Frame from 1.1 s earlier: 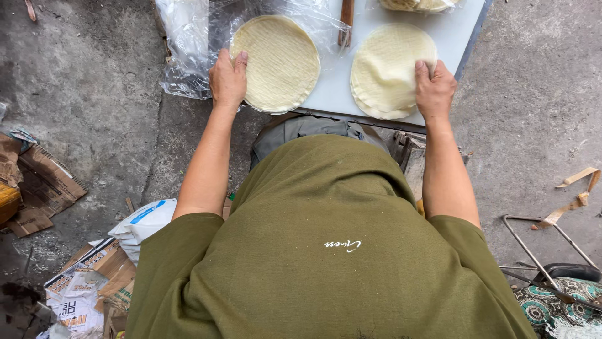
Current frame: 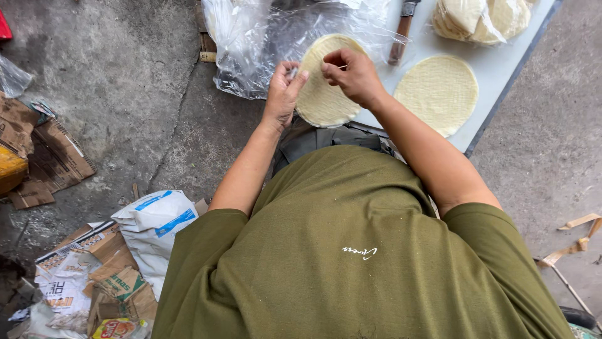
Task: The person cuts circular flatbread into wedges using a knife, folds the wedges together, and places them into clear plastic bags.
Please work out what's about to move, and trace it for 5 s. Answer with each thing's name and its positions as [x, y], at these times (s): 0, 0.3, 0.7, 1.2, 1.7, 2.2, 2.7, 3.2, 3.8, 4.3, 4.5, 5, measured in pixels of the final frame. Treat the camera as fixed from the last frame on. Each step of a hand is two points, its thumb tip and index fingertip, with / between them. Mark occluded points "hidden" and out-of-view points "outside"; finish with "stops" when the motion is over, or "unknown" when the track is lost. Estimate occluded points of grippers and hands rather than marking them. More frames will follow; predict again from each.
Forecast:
thin round flatbread: [329, 85] [327, 83] [334, 77] [341, 73] [339, 77] [338, 81] [338, 82] [335, 80] [340, 61] [343, 71] [350, 85] [355, 89]
stack of round flatbreads: [329, 87] [323, 85] [328, 80] [332, 78] [330, 80] [332, 84] [333, 85] [331, 83] [333, 74] stops
left hand: [304, 73]/[301, 69] [296, 70]/[300, 73] [297, 69]/[304, 72] [305, 72]/[308, 73] [309, 79]/[308, 80] [310, 74]/[308, 78] [310, 75]/[308, 75] [316, 62]/[311, 75] [306, 54]/[310, 52] [304, 58]/[309, 54] [306, 57]/[312, 56] [307, 63]/[307, 53]
right hand: [324, 65]/[325, 61] [311, 73]/[317, 63] [313, 74]/[317, 71] [310, 78]/[317, 78] [317, 55]/[319, 63] [316, 57]/[321, 65] [318, 60]/[320, 65] [333, 58]/[333, 63] [337, 63]/[337, 65] [345, 71]/[342, 69] [362, 91]/[359, 88] [371, 97]/[371, 93]

